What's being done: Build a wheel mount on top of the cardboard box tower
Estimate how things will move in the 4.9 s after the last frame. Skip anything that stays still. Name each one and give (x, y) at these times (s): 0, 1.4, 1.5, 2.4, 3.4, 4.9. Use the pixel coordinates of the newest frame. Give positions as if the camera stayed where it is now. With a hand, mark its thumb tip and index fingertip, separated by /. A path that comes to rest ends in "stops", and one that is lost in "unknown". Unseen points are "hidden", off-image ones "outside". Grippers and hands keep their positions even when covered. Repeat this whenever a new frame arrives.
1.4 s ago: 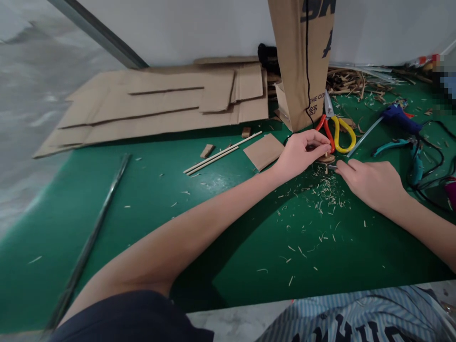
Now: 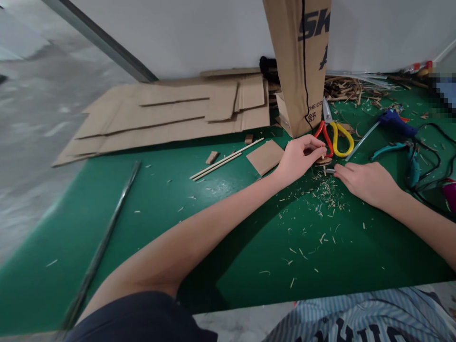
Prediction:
right hand: (338, 174)/(342, 173) (345, 175)/(343, 172) (345, 177)/(341, 173) (351, 173)/(341, 167) (339, 171)/(342, 168) (345, 178)/(342, 174)

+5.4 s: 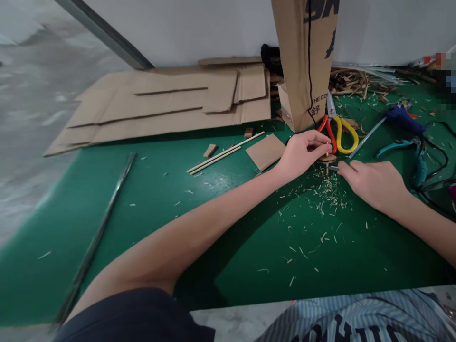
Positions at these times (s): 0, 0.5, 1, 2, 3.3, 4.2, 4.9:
right hand: (349, 171)/(341, 165) (348, 169)/(341, 162) (349, 170)/(340, 162) (347, 175)/(345, 170) (351, 170)/(341, 163) (355, 172)/(345, 166) (362, 179)/(346, 174)

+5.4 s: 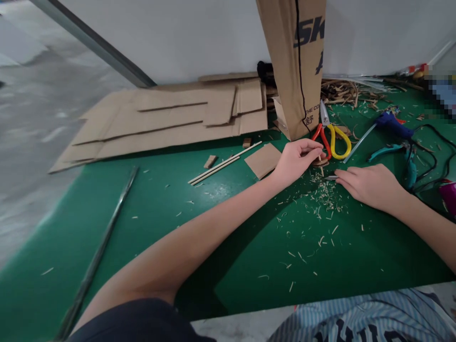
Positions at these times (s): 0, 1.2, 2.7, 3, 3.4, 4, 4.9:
small metal utility knife: (333, 178) (330, 169) (332, 178) (331, 170) (331, 175) (331, 170) (333, 178)
right hand: (339, 180)/(341, 176) (345, 172)/(335, 164) (347, 180)/(337, 173) (341, 173)/(336, 166) (350, 178)/(337, 172) (349, 173)/(337, 166) (356, 183)/(338, 174)

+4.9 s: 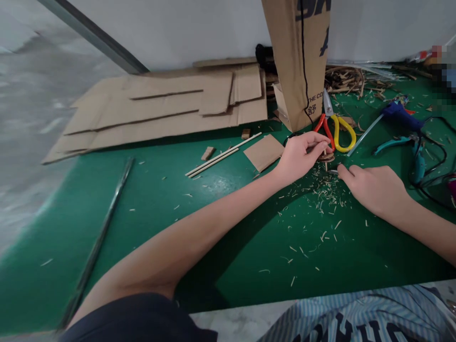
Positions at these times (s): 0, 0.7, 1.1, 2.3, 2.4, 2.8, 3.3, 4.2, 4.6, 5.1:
right hand: (360, 177)/(341, 167) (357, 171)/(340, 162) (358, 172)/(341, 164) (356, 173)/(343, 166) (354, 170)/(342, 164) (358, 176)/(341, 168) (357, 169)/(341, 161) (344, 172)/(344, 167) (350, 167)/(341, 160) (357, 171)/(341, 163)

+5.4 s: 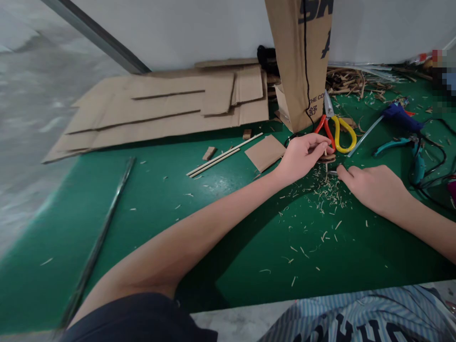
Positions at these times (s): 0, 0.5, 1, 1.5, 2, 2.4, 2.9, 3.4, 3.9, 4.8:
small metal utility knife: (335, 173) (340, 171) (334, 164) (335, 174) (336, 167) (335, 163) (333, 171) (334, 162) (333, 172) (335, 164)
right hand: (360, 179)/(340, 169) (346, 174)/(347, 171) (348, 167)/(344, 165) (358, 180)/(342, 171) (349, 171)/(345, 167) (349, 167)/(341, 160) (357, 175)/(341, 168) (356, 168)/(339, 158) (357, 177)/(340, 167) (353, 169)/(343, 163)

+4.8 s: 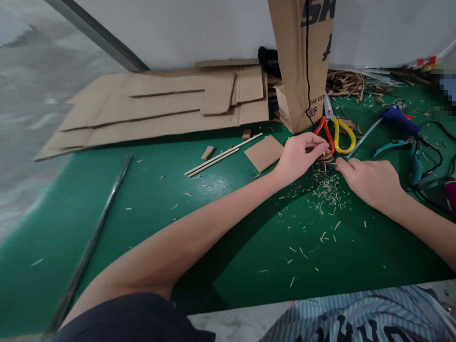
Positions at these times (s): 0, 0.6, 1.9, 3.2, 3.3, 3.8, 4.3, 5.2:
small metal utility knife: (334, 164) (336, 173) (337, 175) (334, 174) (332, 167) (331, 171) (332, 164) (336, 168)
right hand: (352, 170)/(342, 163) (358, 179)/(340, 169) (361, 180)/(344, 171) (353, 176)/(340, 170) (351, 172)/(339, 165) (355, 175)/(335, 166) (354, 168)/(336, 159) (351, 171)/(343, 166)

